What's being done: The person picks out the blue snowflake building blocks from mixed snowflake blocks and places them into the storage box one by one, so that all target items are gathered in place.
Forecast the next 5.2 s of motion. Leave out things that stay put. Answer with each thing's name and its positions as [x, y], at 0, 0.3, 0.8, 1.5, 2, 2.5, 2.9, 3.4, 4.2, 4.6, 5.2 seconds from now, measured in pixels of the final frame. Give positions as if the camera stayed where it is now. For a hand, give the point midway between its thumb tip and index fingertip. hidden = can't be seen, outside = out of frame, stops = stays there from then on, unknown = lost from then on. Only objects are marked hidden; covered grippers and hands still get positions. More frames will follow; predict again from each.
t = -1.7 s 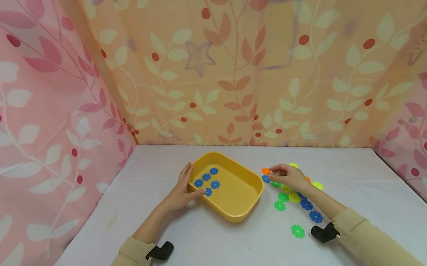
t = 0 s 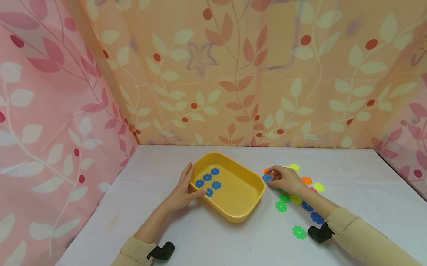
blue snowflake block: [268, 178] [268, 178] [245, 167] [224, 181] stops
right hand: [267, 180] [267, 180] [244, 169] [223, 183] [224, 181] [225, 173] [246, 164] [282, 169] [305, 195] stops

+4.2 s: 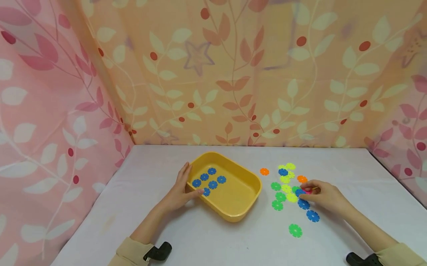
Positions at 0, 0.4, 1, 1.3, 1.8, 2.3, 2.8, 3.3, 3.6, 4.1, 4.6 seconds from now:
blue snowflake block: [300, 194] [301, 193] [299, 192] [292, 189] [234, 186] [218, 199] stops
right hand: [301, 193] [301, 195] [300, 192] [293, 186] [235, 184] [217, 197] [215, 199] [217, 190] [234, 174] [277, 178] [295, 194]

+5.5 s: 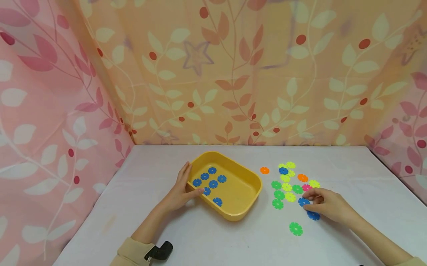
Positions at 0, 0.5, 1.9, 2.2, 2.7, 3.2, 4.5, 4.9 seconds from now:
blue snowflake block: [304, 202] [304, 202] [225, 194] stops
right hand: [304, 204] [303, 203] [224, 193] [224, 193] [224, 193] [224, 186] [295, 196] [307, 208]

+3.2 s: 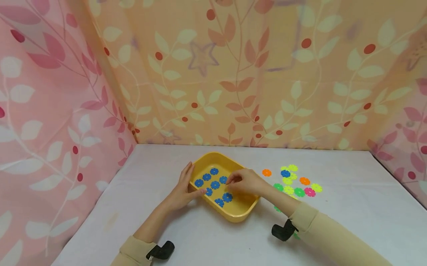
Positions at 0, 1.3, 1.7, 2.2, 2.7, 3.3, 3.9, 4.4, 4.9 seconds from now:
blue snowflake block: [315, 218] [315, 218] [315, 218] [315, 218] [315, 218] [291, 201] [238, 187] [236, 190] [235, 189]
right hand: [227, 187] [298, 199] [310, 211] [315, 219] [314, 219] [291, 199] [238, 186] [235, 190] [233, 190]

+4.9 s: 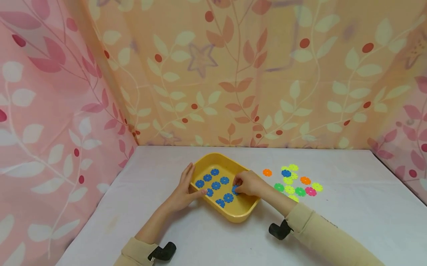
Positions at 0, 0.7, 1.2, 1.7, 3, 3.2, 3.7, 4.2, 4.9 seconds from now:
blue snowflake block: [286, 174] [286, 174] [286, 174] [286, 174] [286, 173] [285, 173] [270, 169] [240, 190] [233, 209]
right hand: [234, 190] [232, 185] [258, 165] [286, 161] [286, 174] [286, 173] [272, 167] [240, 187] [232, 208]

